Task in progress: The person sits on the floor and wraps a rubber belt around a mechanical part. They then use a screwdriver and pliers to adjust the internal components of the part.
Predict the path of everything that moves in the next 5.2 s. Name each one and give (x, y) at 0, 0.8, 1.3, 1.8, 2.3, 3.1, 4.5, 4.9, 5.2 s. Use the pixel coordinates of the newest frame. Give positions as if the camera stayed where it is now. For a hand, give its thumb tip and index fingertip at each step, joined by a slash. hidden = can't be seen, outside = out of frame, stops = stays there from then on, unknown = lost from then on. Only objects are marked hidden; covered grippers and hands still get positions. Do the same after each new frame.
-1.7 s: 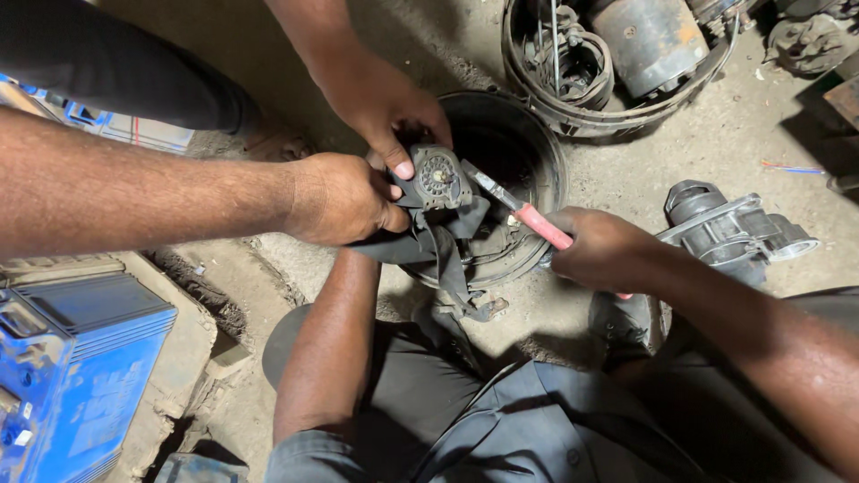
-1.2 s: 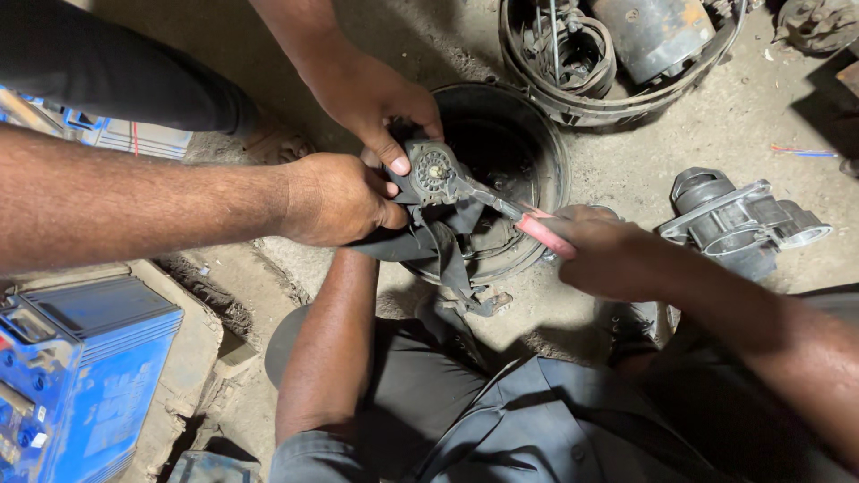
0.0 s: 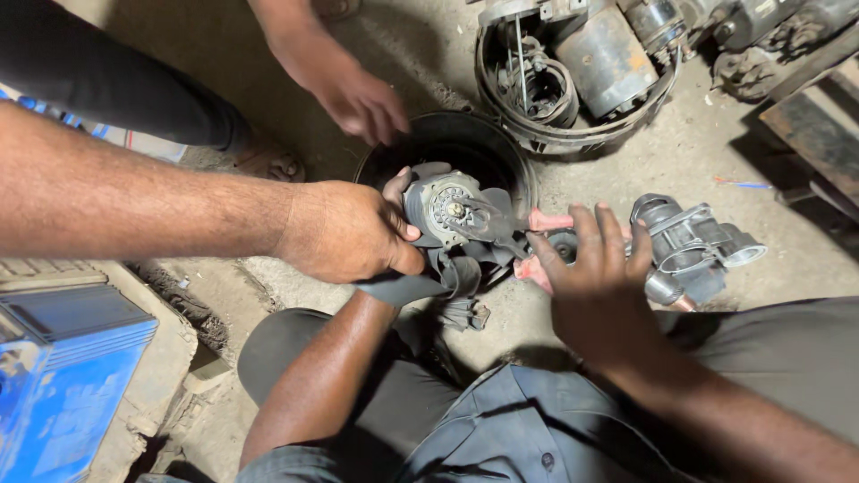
seat belt retractor with grey strap: (446, 215) (464, 242) (473, 231) (484, 246) (501, 268) (508, 267) (539, 310) (519, 266) (498, 265)
red-handled pliers: (521, 236) (556, 284) (554, 264) (565, 252) (572, 248) (580, 247) (564, 291) (595, 251) (604, 280)
left hand: (440, 200)/(438, 180) (433, 229)/(453, 211) (429, 189)/(459, 188) (449, 196)/(488, 208) (476, 213)/(507, 228) (485, 210)/(518, 226) (536, 260)/(564, 249) (507, 223)/(518, 215) (490, 241)/(487, 208)
right hand: (546, 271)/(540, 233) (593, 307)/(574, 260) (579, 276)/(608, 208) (592, 255)/(603, 187) (620, 225)/(596, 162) (623, 236)/(603, 166) (606, 192)/(551, 184) (658, 221)/(630, 179) (639, 290)/(629, 243)

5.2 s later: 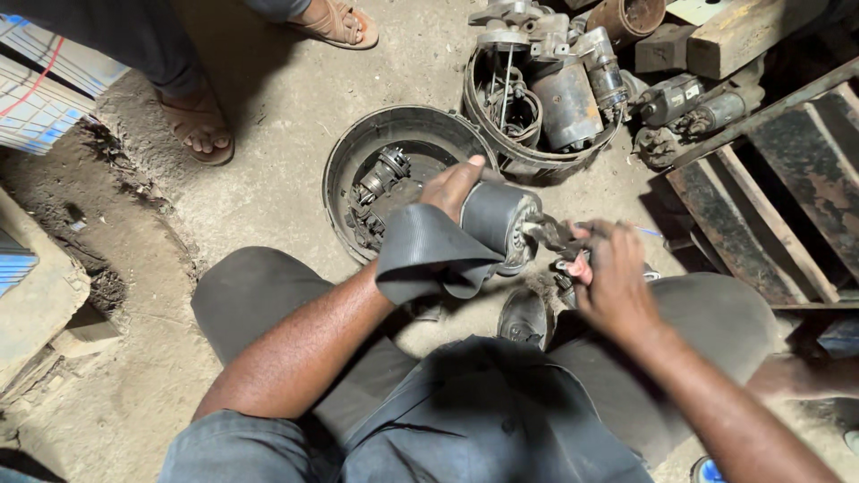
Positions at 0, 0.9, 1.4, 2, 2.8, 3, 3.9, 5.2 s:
seat belt retractor with grey strap: (494, 223) (479, 217) (475, 218) (475, 226) (461, 208) (461, 211) (451, 196) (655, 182)
red-handled pliers: (570, 251) (532, 283) (546, 270) (561, 235) (614, 214) (636, 204) (502, 313) (502, 313)
left hand: (494, 199)/(493, 175) (435, 183)/(459, 171) (428, 177)/(461, 174) (456, 175)/(477, 186) (442, 144)/(479, 162) (437, 136)/(478, 154) (424, 136)/(465, 148) (677, 108)/(675, 96)
right hand: (584, 275)/(585, 232) (514, 319)/(521, 295) (524, 294)/(548, 249) (567, 253)/(579, 208) (612, 239)/(621, 175) (616, 256)/(628, 223) (518, 257)/(524, 256) (829, 108)/outside

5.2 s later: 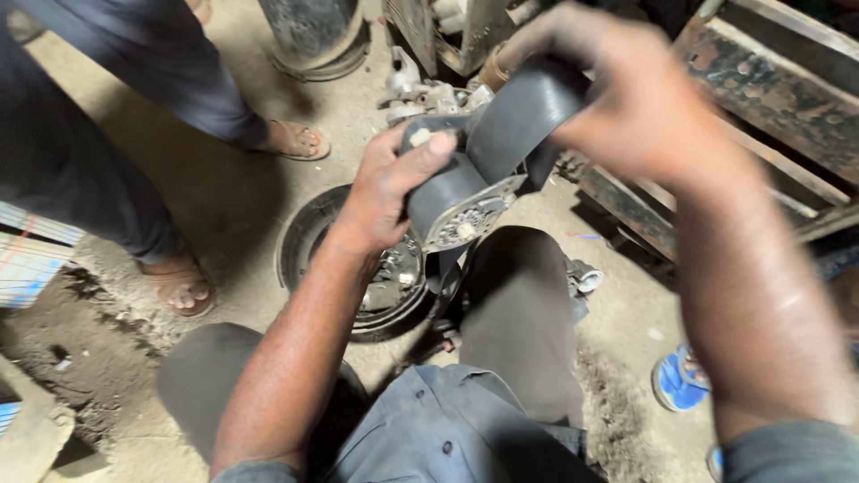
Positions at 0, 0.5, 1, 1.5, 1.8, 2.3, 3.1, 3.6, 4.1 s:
seat belt retractor with grey strap: (463, 188) (325, 150) (385, 202) (402, 291) (411, 304) (399, 278) (475, 241) (496, 231) (505, 225)
left hand: (443, 134)/(468, 126) (266, 80)/(353, 78) (359, 160)/(413, 150) (390, 261)/(424, 258) (389, 269)/(419, 261) (384, 266)/(401, 258) (408, 253)/(393, 221) (420, 266)/(406, 209) (372, 196)/(297, 158)
right hand: (542, 109)/(518, 51) outside (417, 72)/(412, 33) (421, 201)/(413, 200) (381, 212)/(405, 231) (422, 238)/(413, 220) (520, 220)/(483, 211) (540, 208)/(502, 193) (554, 198)/(515, 190)

